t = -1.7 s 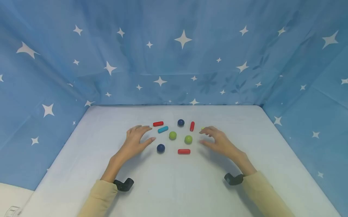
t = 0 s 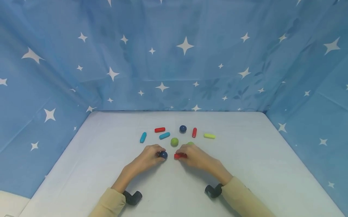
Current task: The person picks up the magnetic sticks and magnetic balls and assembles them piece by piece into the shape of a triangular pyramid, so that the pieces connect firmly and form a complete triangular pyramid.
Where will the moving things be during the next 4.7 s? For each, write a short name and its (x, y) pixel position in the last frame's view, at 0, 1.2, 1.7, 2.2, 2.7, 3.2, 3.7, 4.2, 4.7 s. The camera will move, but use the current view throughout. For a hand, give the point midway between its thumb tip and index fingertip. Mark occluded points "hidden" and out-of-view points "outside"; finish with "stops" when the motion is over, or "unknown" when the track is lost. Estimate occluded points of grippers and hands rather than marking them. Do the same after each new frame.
red magnetic stick: (180, 156) (173, 156) (174, 154) (174, 154) (174, 154) (174, 154) (174, 154) (173, 154) (171, 158)
green magnetic ball: (191, 145) (191, 145) (191, 145) (191, 145) (190, 147) (187, 149) (183, 153) (183, 155) (180, 163)
right hand: (179, 158) (174, 151) (184, 142) (189, 143) (191, 146) (188, 149) (184, 153) (185, 155) (182, 160)

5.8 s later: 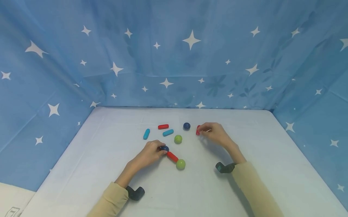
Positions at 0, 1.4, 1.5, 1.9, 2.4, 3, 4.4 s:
red magnetic stick: (198, 130) (198, 134) (198, 134) (195, 135) (189, 139) (182, 145) (178, 149)
right hand: (202, 132) (199, 135) (199, 135) (197, 136) (190, 141) (184, 147) (181, 146)

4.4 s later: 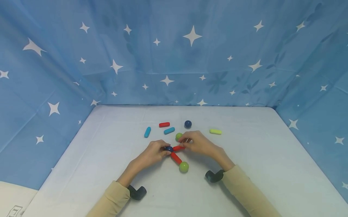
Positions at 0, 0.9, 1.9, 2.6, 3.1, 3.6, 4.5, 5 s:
green magnetic ball: (184, 167) (184, 167) (187, 159) (187, 157) (188, 156) stops
red magnetic stick: (179, 148) (179, 148) (176, 143) (175, 143) (174, 142) stops
yellow-green magnetic stick: (216, 131) (216, 131) (216, 131) (216, 131) hidden hidden (212, 133) (202, 134)
right hand: (182, 145) (183, 140) (185, 140) (189, 137) (201, 128) (210, 127) (213, 133) (203, 135)

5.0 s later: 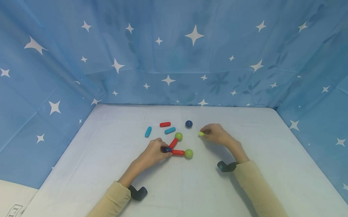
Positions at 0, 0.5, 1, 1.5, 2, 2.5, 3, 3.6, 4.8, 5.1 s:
yellow-green magnetic stick: (203, 134) (195, 140) (190, 142) (186, 144) (185, 145) (187, 144) (187, 144) (187, 144) (187, 144) hidden
light blue magnetic stick: (148, 131) (148, 131) (148, 131) (148, 131) (148, 131) (148, 131) (149, 131) (150, 130) (181, 141) (187, 143)
left hand: (173, 153) (175, 154) (175, 154) (175, 154) (175, 154) (178, 151) (161, 133) (154, 128) (185, 139) (190, 141)
right hand: (204, 135) (196, 139) (191, 142) (188, 144) (189, 146) (191, 148) (192, 149) stops

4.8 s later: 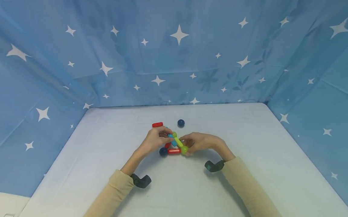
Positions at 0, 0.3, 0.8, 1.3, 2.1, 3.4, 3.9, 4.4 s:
light blue magnetic stick: (172, 140) (178, 142) stops
light blue magnetic stick: (162, 130) (162, 130) (162, 130) (163, 130) (163, 130) (172, 134) stops
left hand: (175, 138) (181, 140) (181, 140) (170, 130) (167, 129) (177, 135) (176, 135) (162, 125)

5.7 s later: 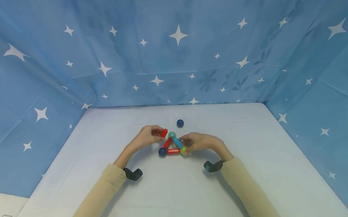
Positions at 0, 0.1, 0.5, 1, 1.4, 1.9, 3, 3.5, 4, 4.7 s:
red magnetic stick: (164, 134) (164, 135) (166, 141) stops
dark blue magnetic ball: (181, 123) (181, 123) (181, 123) (181, 123) (181, 123) (181, 123) (179, 124) (176, 126) (172, 132) (170, 135)
left hand: (167, 136) (167, 138) (169, 144) (170, 146) (167, 151) stops
right hand: (184, 148) (183, 148) (183, 148) (183, 148) (183, 147) (187, 128) (181, 124) (179, 126) (175, 132) (176, 136)

